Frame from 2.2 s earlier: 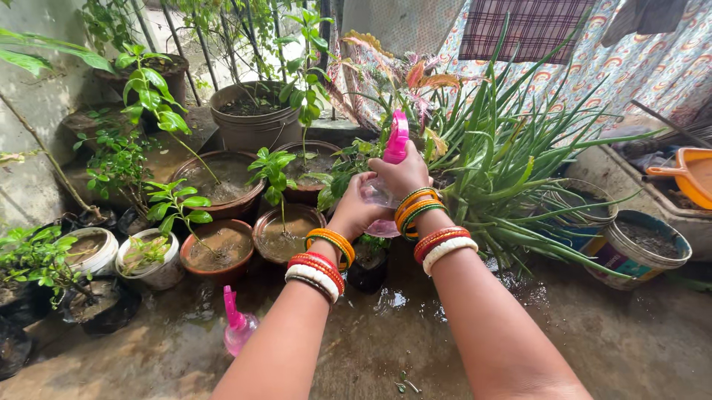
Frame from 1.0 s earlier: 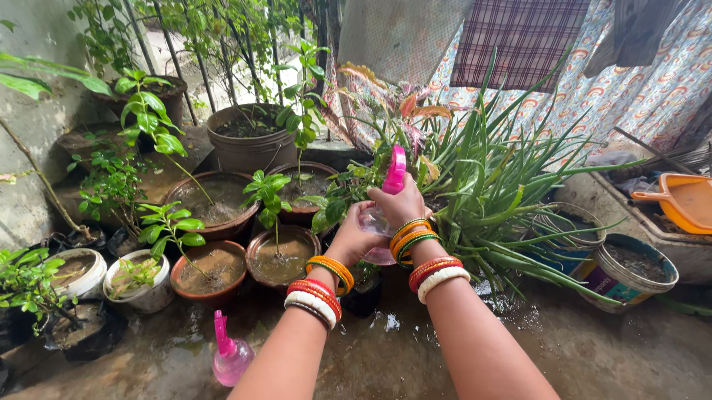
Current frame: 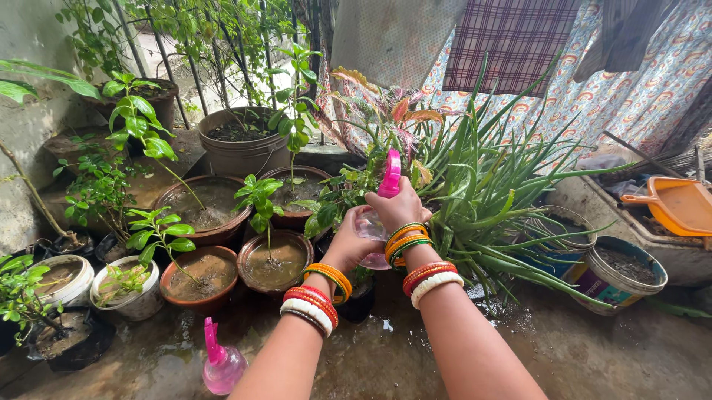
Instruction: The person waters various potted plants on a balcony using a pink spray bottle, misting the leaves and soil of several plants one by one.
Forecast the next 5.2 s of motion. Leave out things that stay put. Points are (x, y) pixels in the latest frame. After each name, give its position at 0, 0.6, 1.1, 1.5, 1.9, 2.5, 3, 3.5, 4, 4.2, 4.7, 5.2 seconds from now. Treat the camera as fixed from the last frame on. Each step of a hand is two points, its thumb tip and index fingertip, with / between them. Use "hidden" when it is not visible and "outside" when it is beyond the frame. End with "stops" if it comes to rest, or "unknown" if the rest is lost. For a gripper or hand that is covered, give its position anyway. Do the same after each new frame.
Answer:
pink spray bottle: (380, 214) (383, 217) (386, 216) (380, 240) (379, 244) (393, 219) (391, 215) (395, 210) (398, 209) (399, 209) (399, 215) (402, 216)
left hand: (390, 246)/(371, 207) (393, 246)/(373, 208) (398, 248)/(376, 211) (395, 273)/(373, 238) (396, 278)/(371, 240) (403, 255)/(380, 214) (404, 254)/(377, 210) (410, 245)/(377, 203) (413, 244)/(382, 206) (412, 244)/(382, 207) (412, 246)/(384, 212) (417, 248)/(390, 212)
right hand: (369, 198)/(390, 191) (372, 198)/(391, 190) (370, 200)/(390, 189) (359, 232)/(363, 215) (356, 236)/(358, 220) (378, 202)/(395, 192) (380, 197)/(398, 189) (381, 191)/(398, 179) (382, 193)/(399, 180) (384, 196)/(405, 183) (385, 198)/(401, 190) (387, 200)/(403, 190)

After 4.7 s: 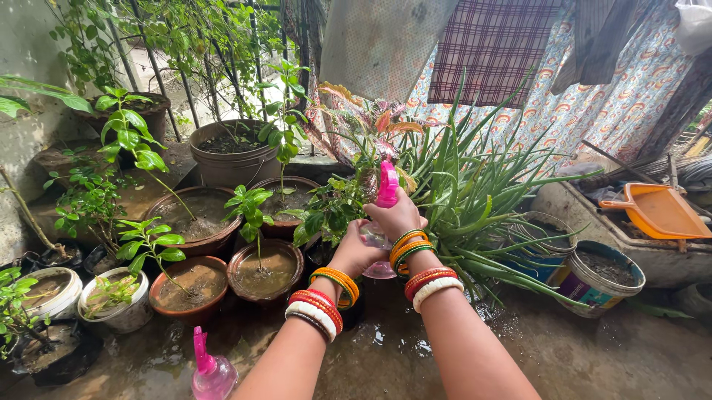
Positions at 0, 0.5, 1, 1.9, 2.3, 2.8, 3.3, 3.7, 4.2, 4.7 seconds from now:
pink spray bottle: (382, 223) (385, 224) (390, 218) (387, 207) (421, 224) (461, 248) (459, 252) (448, 251) (454, 242) (451, 248)
left hand: (394, 253)/(368, 221) (399, 255)/(374, 221) (406, 251)/(375, 212) (397, 236)/(373, 204) (431, 255)/(406, 220) (471, 281)/(443, 242) (472, 287)/(450, 247) (463, 283)/(433, 243) (454, 258)/(433, 242) (433, 243)/(447, 250)
right hand: (367, 208)/(384, 199) (370, 209)/(386, 199) (377, 204)/(396, 194) (374, 192)/(385, 184) (406, 203)/(413, 198) (446, 228)/(455, 222) (448, 237)/(461, 227) (442, 233)/(454, 222) (448, 220)/(459, 212) (445, 232)/(458, 222)

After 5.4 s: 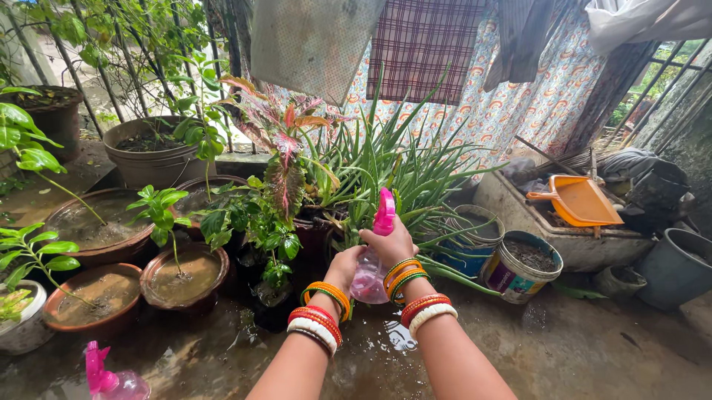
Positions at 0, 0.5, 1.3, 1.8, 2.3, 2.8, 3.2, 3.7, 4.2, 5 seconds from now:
pink spray bottle: (375, 250) (354, 247) (350, 251) (371, 241) (395, 240) (399, 242) (378, 237) (368, 232) (357, 229) (356, 230)
left hand: (361, 245)/(373, 249) (339, 244)/(353, 248) (337, 244)/(349, 251) (361, 243)/(363, 241) (410, 280)/(377, 231) (414, 279)/(385, 235) (389, 272)/(363, 231) (381, 269)/(352, 229) (363, 261)/(341, 224) (358, 248)/(347, 223)
right hand: (361, 232)/(379, 222) (340, 233)/(355, 223) (335, 237)/(351, 226) (359, 224)/(375, 215) (382, 220)/(399, 213) (388, 224)/(404, 217) (364, 222)/(382, 213) (351, 217)/(367, 207) (356, 211)/(356, 198) (354, 211)/(358, 196)

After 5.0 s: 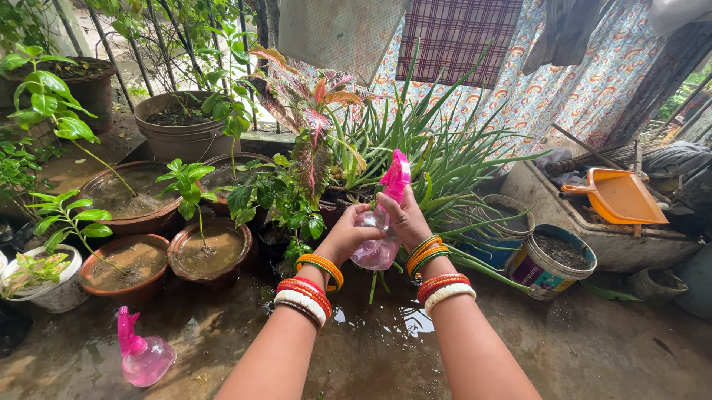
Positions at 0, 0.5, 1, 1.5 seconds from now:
pink spray bottle: (382, 214) (384, 222) (379, 226) (375, 227)
left hand: (383, 233)/(372, 207) (396, 252)/(375, 219) (390, 252)/(369, 224) (385, 251)/(366, 224)
right hand: (381, 195)/(386, 180) (371, 205)/(384, 200) (368, 208)/(373, 202) (363, 209)/(368, 204)

